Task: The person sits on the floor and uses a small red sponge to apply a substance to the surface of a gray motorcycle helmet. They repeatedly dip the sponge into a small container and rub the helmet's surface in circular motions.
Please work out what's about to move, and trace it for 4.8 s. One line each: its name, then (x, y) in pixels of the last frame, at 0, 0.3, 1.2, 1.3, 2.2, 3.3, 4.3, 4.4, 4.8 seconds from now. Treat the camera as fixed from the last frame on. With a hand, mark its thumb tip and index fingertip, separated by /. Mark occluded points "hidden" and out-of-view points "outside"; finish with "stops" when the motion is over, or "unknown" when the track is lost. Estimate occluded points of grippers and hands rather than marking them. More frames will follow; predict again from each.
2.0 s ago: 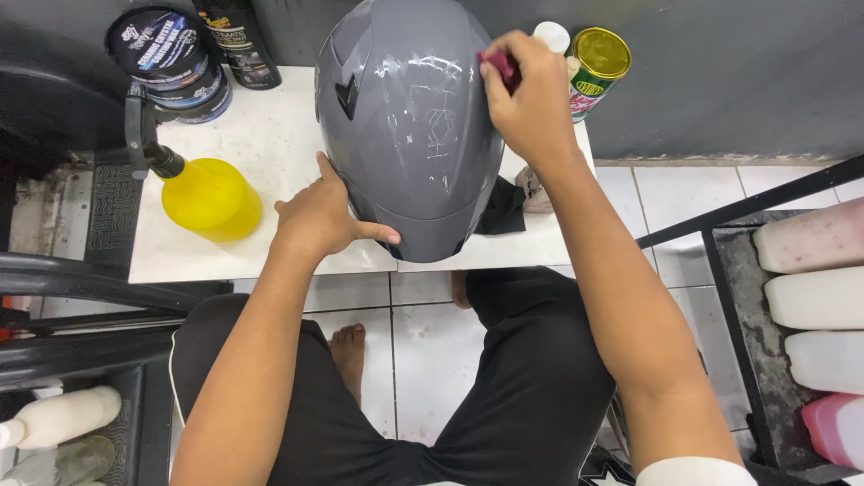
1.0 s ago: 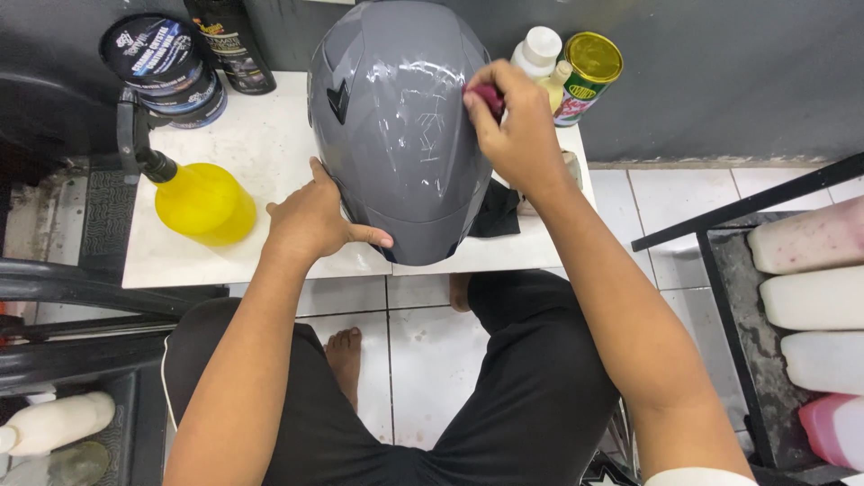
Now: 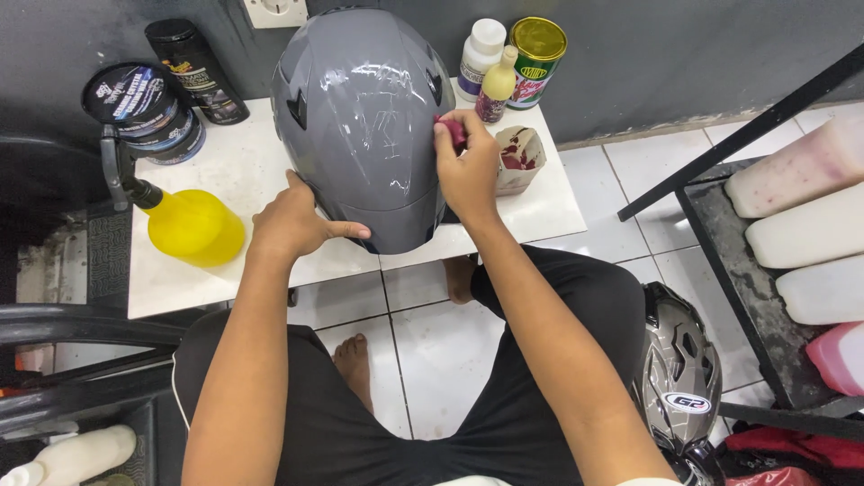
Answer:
small red sponge: (454, 131) (458, 125) (435, 140) (456, 136) (437, 151) (452, 130) (434, 143) (450, 140) (434, 162)
left hand: (374, 226)/(290, 174) (370, 227)/(290, 174) (368, 229)/(292, 177) (368, 228)/(291, 175) (366, 237)/(278, 161) stops
right hand: (440, 127)/(440, 127) (444, 121)/(442, 120) (427, 132)/(427, 132) (443, 130)/(440, 127) (426, 141)/(426, 142) (440, 122)/(438, 119) (423, 132)/(423, 131) (438, 129)/(438, 130) (421, 150)/(420, 150)

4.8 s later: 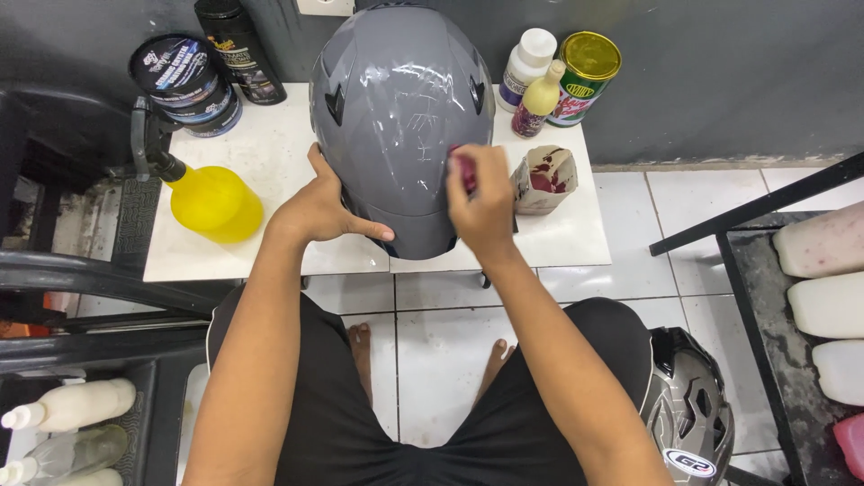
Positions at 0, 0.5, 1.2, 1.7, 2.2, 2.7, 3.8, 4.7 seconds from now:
small red sponge: (466, 171) (493, 152) (492, 159) (458, 180) (486, 169) (472, 177) (443, 213) (418, 205)
right hand: (454, 158)/(453, 158) (487, 139)/(485, 138) (484, 147)/(483, 145) (449, 163)/(448, 168) (480, 156)/(479, 154) (463, 163)/(462, 165) (432, 195)/(431, 199) (414, 201)/(408, 209)

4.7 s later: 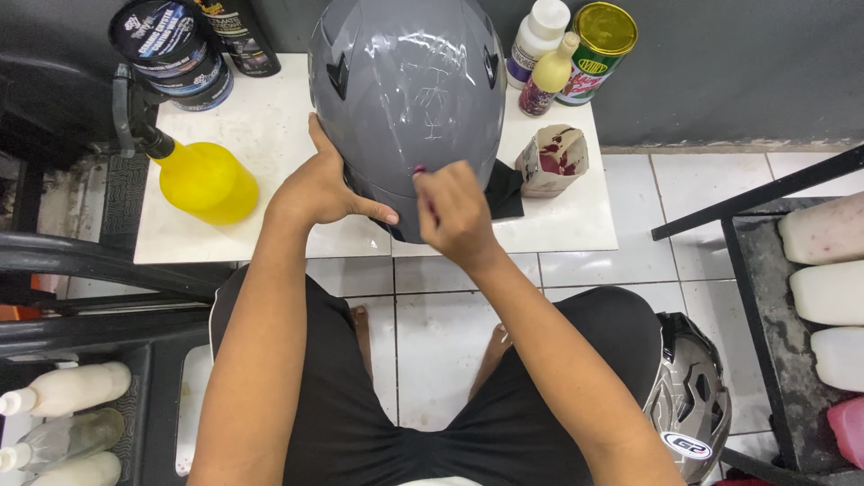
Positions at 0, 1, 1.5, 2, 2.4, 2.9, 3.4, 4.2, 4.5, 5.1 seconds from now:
small red sponge: (424, 185) (449, 178) (444, 177) (428, 181) (414, 169) (446, 120) (426, 147) (572, 135) (555, 150) (540, 167)
left hand: (400, 217)/(316, 120) (400, 219)/(317, 122) (400, 221)/(317, 124) (399, 218)/(316, 123) (399, 225)/(318, 128) (397, 222)/(315, 124) (398, 221)/(316, 124) (556, 213)/(550, 129) (570, 208)/(529, 122) (556, 196)/(545, 139)
right hand: (420, 181)/(414, 188) (440, 163)/(437, 176) (434, 162)/(433, 176) (420, 168)/(418, 178) (407, 160)/(405, 167) (439, 104)/(432, 109) (412, 141)/(410, 139) (561, 141)/(571, 109) (553, 159)/(547, 130) (551, 170)/(542, 157)

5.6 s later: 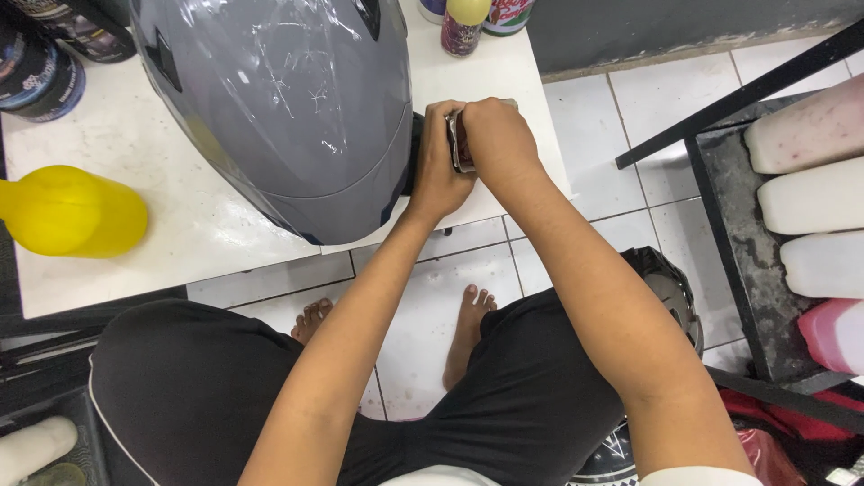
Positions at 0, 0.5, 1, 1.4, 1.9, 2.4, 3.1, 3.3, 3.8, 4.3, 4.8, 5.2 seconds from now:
right hand: (487, 137)/(480, 127) (486, 145)/(480, 142) (493, 146)/(474, 150) (474, 147)/(465, 132) (478, 155)/(473, 134) (476, 153)/(467, 141) (475, 150)/(467, 147) (483, 157)/(473, 155) (479, 148)/(468, 145) stops

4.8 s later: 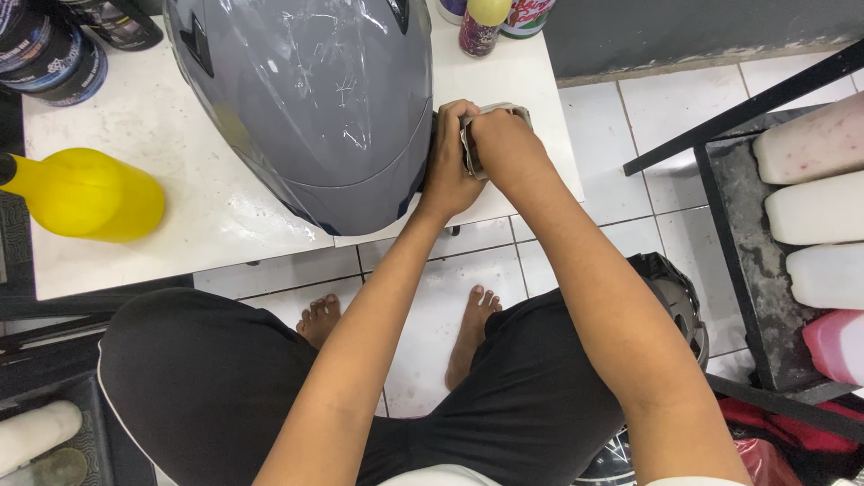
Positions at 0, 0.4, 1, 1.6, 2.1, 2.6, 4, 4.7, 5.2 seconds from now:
small red sponge: hidden hidden hidden hidden hidden (483, 138) (496, 123) (452, 10) (387, 46)
gray motorcycle helmet: (306, 89) (306, 89) (306, 89) (306, 89) (306, 89) (306, 89) (306, 89) (306, 89) (330, 70)
small stained open container: (487, 138) (488, 139) (490, 142) (486, 143) (489, 144) (486, 141) (485, 135) (515, 116) (515, 116)
left hand: (495, 161)/(478, 114) (494, 160)/(475, 117) (492, 168)/(480, 117) (488, 164)/(479, 116) (491, 168)/(483, 116) (491, 166)/(479, 115) (503, 162)/(477, 104) (495, 251)/(461, 219) (344, 101)/outside
right hand: (491, 144)/(484, 143) (487, 148)/(479, 145) (494, 161)/(489, 151) (491, 151)/(487, 144) (490, 158)/(485, 148) (499, 146)/(491, 138) (505, 126)/(482, 124) (442, 34)/outside (382, 68)/(366, 28)

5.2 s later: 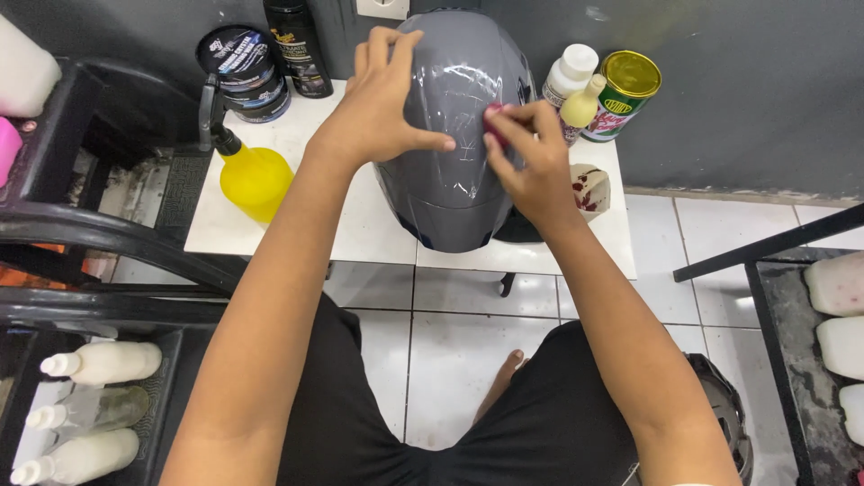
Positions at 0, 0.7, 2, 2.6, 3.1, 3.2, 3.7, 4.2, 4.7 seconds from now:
small red sponge: (497, 121) (498, 89) (485, 82) (458, 93) (480, 110) (471, 119) (506, 101) (495, 115) (486, 134)
left hand: (457, 150)/(420, 35) (458, 172)/(407, 44) (464, 172)/(404, 54) stops
right hand: (489, 134)/(487, 109) (496, 96)/(495, 74) (484, 87)/(475, 69) (455, 95)/(445, 86) (473, 106)/(466, 97) (463, 118)/(457, 109) (497, 99)/(495, 91) (483, 111)/(482, 110) (477, 127)/(480, 126)

